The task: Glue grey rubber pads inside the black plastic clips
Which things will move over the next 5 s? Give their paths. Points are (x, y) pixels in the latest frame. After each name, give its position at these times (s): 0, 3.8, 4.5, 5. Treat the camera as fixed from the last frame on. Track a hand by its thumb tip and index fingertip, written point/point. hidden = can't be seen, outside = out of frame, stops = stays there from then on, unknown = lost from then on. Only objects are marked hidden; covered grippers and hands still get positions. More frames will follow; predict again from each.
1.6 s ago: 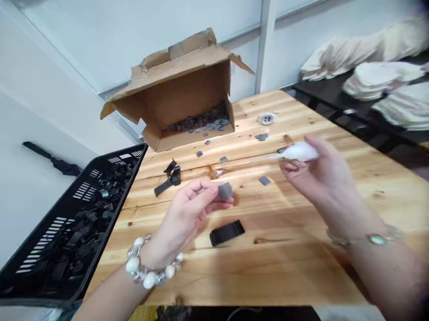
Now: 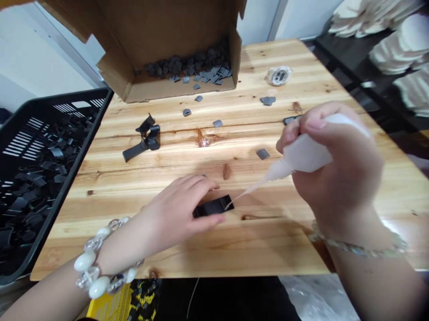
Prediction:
white glue bottle: (312, 152) hidden hidden (262, 145)

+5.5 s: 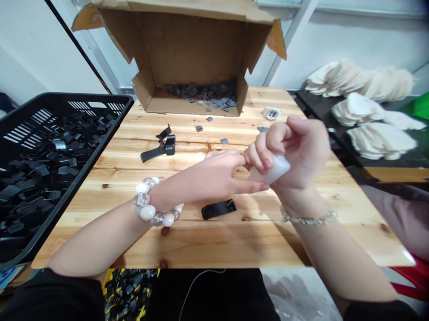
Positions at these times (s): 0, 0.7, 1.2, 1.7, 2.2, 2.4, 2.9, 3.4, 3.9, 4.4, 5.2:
white glue bottle: (271, 169) (281, 167) (276, 189) (254, 164) (239, 159) stops
black plastic clip: (219, 210) (219, 210) (219, 210) (219, 210) (219, 210) (219, 210) (223, 211) (218, 185) (224, 193) stops
grey rubber pad: hidden hidden hidden (210, 186) (208, 184) (220, 187) (237, 188) (242, 176) (229, 183) stops
left hand: (271, 187)/(261, 171) (278, 185)/(268, 170) (264, 197)/(266, 180) (216, 172)/(215, 158) (211, 188)/(209, 184) (219, 190)/(219, 184) (227, 214)/(216, 211) (220, 186)/(224, 188) (227, 195)/(230, 186) (228, 195)/(230, 189) (228, 198)/(232, 191)
right hand: (299, 103)/(292, 156) (342, 86)/(304, 154) (286, 170)/(284, 180) (253, 168)/(254, 164) (241, 169)/(245, 162) (228, 186)/(228, 183) (238, 189)/(238, 188) (244, 175)/(247, 172) (233, 182)/(234, 183) (231, 183)/(230, 184) (228, 184)/(227, 183)

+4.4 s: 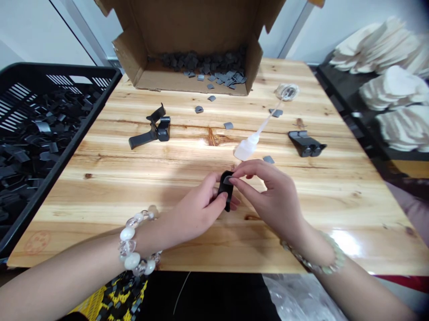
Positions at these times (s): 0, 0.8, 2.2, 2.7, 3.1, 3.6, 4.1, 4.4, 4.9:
black plastic clip: (226, 190) (227, 191) (227, 190) (214, 173) (215, 177) (215, 179) (330, 125) (349, 126) (322, 142)
grey rubber pad: (228, 180) (229, 182) (229, 181) (214, 162) (209, 166) (210, 169) (333, 108) (345, 115) hidden
left hand: (230, 193)/(232, 184) (231, 197)/(235, 187) (231, 197)/(235, 188) (219, 176)/(222, 169) (215, 167)/(216, 162) (216, 169)/(214, 176) (205, 155)/(213, 158) (199, 152)/(212, 160) (200, 154)/(209, 151)
right hand: (234, 178)/(234, 179) (231, 179)/(229, 177) (232, 179)/(229, 178) (219, 193)/(220, 192) (225, 191)/(223, 194) (226, 192)/(224, 197) (333, 140)/(312, 155) (357, 121)/(357, 145) (325, 135)/(332, 152)

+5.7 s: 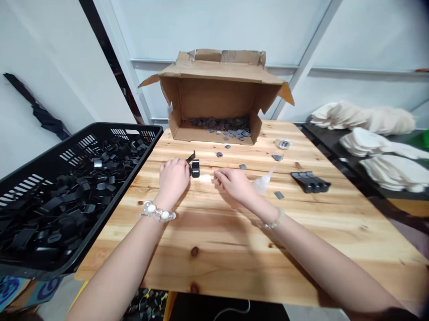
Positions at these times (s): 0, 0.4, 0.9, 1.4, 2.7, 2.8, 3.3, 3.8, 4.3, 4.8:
black plastic clip: (195, 169) (195, 168) (218, 176) (231, 193) (240, 203) (239, 202) (237, 205) (239, 205) (243, 206) (245, 207)
grey rubber pad: (243, 167) (243, 167) (243, 167) (243, 167) (272, 191) (257, 199) (249, 209) (253, 213) (247, 208) (246, 203)
left hand: (188, 166)/(189, 168) (192, 169)/(194, 167) (222, 176)/(222, 182) (236, 191)/(234, 193) (244, 201)/(245, 201) (245, 202)/(244, 199) (244, 209)/(243, 198) (247, 211)/(245, 198) (243, 205)/(248, 199) (249, 207)/(252, 212)
right hand: (217, 172)/(217, 184) (195, 167)/(196, 164) (229, 207)/(231, 203) (253, 168)/(257, 171) (277, 195)/(282, 194) (263, 203)/(265, 205) (256, 210)/(256, 207) (263, 214)/(260, 216) (249, 209)/(253, 212) (248, 211)/(256, 216)

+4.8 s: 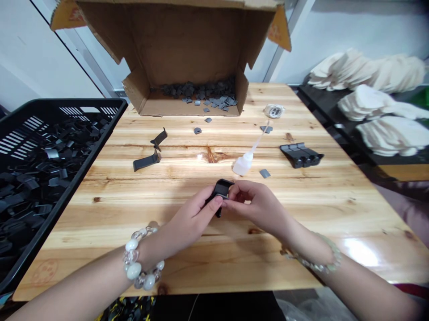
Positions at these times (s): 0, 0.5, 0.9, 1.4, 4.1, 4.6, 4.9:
white glue bottle: (243, 164) (242, 165) (273, 143) (317, 151) hidden hidden hidden
black plastic clip: (221, 194) (215, 191) (213, 195) (219, 208) stops
grey rubber pad: (221, 190) (215, 187) (215, 191) (222, 204) (221, 208) stops
left hand: (222, 197)/(227, 202) (217, 190)/(215, 204) (220, 192)/(219, 205) (224, 206)/(219, 221) (226, 210)/(219, 220) stops
right hand: (222, 201)/(233, 204) (237, 171)/(240, 169) (274, 149)/(272, 156) (320, 147)/(324, 148) unknown

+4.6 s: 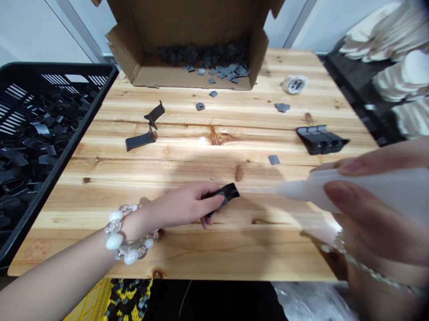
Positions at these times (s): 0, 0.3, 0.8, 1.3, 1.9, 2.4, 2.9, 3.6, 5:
white glue bottle: hidden hidden (384, 153) (404, 149) (270, 146) (251, 152) stops
black plastic clip: (222, 198) (222, 198) (223, 191) (221, 190) (220, 180) (217, 173) (224, 179) (227, 186) (229, 188)
grey rubber pad: (223, 197) (223, 197) (223, 191) (222, 189) (219, 181) (217, 176) (229, 179) stops
left hand: (229, 199)/(220, 210) (230, 199)/(220, 209) (227, 191)/(222, 205) (226, 189)/(222, 203) (225, 180)/(226, 193) (222, 177)/(226, 184) (226, 185)/(232, 194) (230, 192)/(233, 203) (229, 195)/(231, 205)

